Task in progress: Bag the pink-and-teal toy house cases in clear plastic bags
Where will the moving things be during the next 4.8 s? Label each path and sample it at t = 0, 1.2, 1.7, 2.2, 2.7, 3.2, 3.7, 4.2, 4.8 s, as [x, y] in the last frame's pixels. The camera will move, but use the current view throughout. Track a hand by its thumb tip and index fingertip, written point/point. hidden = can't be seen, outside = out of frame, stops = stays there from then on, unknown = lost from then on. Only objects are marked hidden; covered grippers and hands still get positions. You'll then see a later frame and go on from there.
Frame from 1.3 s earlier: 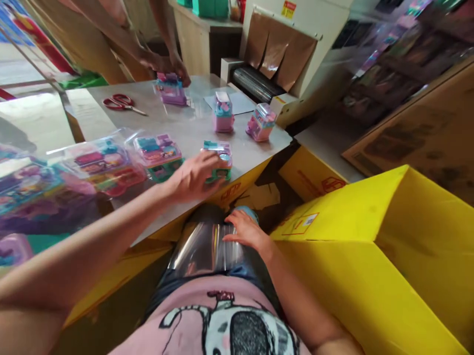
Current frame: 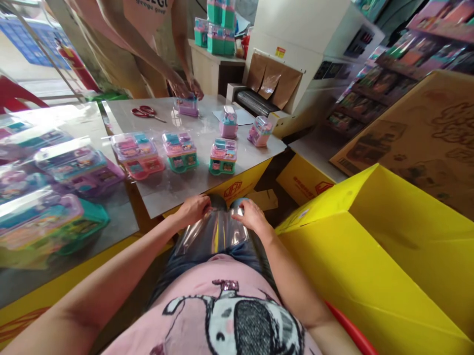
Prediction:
pink-and-teal toy house case: [224, 157] [224, 157] [224, 157] [224, 157] [224, 157] [224, 157] [224, 157] [230, 156] [221, 168]
clear plastic bag: [218, 227] [216, 204] [191, 203] [205, 188] [210, 203] [204, 208] [185, 175] [188, 173] [191, 172]
left hand: [210, 208]/[210, 209] [201, 194]/[194, 203] [179, 186]/[176, 191] [200, 181]/[201, 189] [194, 184]/[198, 189] [191, 206]/[203, 204] [179, 178]/[190, 156] unknown
right hand: [231, 216]/[236, 206] [237, 184]/[238, 192] [235, 224]/[240, 228] [215, 193]/[221, 193] [219, 194]/[227, 188] [214, 171]/[217, 174] [218, 155]/[227, 139] [228, 155]/[240, 136] [220, 166]/[225, 140]

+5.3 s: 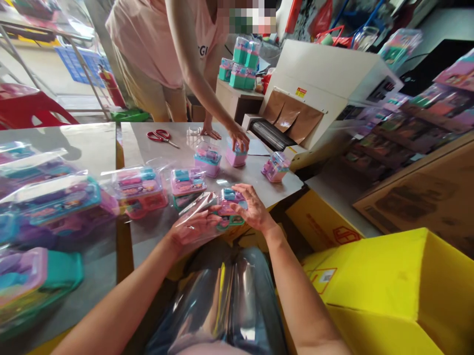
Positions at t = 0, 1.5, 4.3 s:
pink-and-teal toy house case: [230, 208] [241, 204] [235, 199]
clear plastic bag: [200, 219] [218, 207] [236, 198]
left hand: [207, 214]/[215, 208] [182, 211]/[184, 211] unknown
right hand: [231, 205]/[230, 188] [253, 203]/[253, 189] [260, 212]/[255, 207]

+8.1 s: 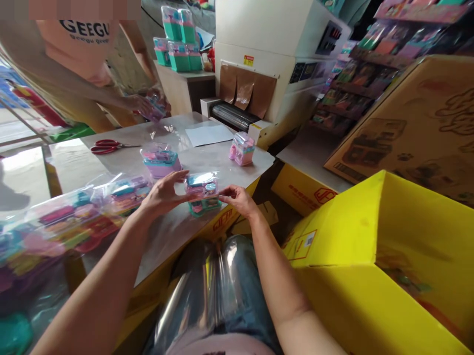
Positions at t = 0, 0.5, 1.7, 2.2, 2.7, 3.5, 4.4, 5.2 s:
pink-and-teal toy house case: [202, 193] [203, 192] [211, 188] [198, 152] stops
clear plastic bag: [202, 190] [203, 189] [210, 186] [197, 148] stops
purple toy house case: [161, 163] [161, 163] [161, 163] [166, 167] [195, 205] [189, 220] [190, 212] [190, 212]
clear plastic bag: hidden hidden hidden hidden hidden [228, 275] [231, 295] [209, 317]
left hand: [196, 198]/[190, 173] [194, 194]/[191, 171] [185, 206]/[187, 202] [175, 160]/[157, 146] [194, 204]/[203, 174] [187, 221]/[209, 197] [244, 330]/[238, 285] [204, 306]/[207, 298]
right hand: [220, 197]/[221, 193] [216, 207]/[219, 207] [218, 197]/[218, 181] [206, 190]/[205, 183] unknown

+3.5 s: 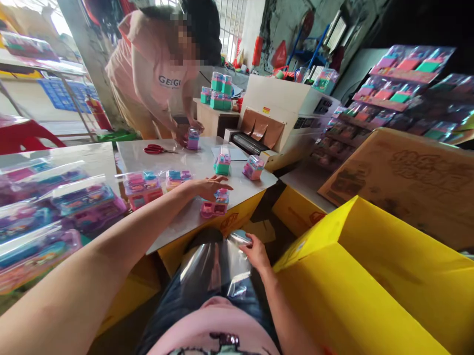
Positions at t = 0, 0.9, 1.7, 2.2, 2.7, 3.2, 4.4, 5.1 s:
clear plastic bag: [233, 254] [237, 260] [226, 260] [221, 255] [232, 241] [222, 250] [208, 229] [193, 220]
left hand: [215, 202]/[231, 189] [246, 282]/[245, 251] [228, 242]/[225, 249] [217, 243]/[209, 251] [213, 243]/[202, 253] [210, 234]/[216, 236] [201, 232]/[206, 198] [196, 235]/[190, 194]
right hand: [241, 245]/[243, 236] [250, 237]/[252, 252] [240, 242]/[235, 237] [234, 241]/[237, 239] [264, 227]/[268, 221] [235, 231]/[237, 224] [229, 239]/[219, 231] [225, 205]/[233, 190]

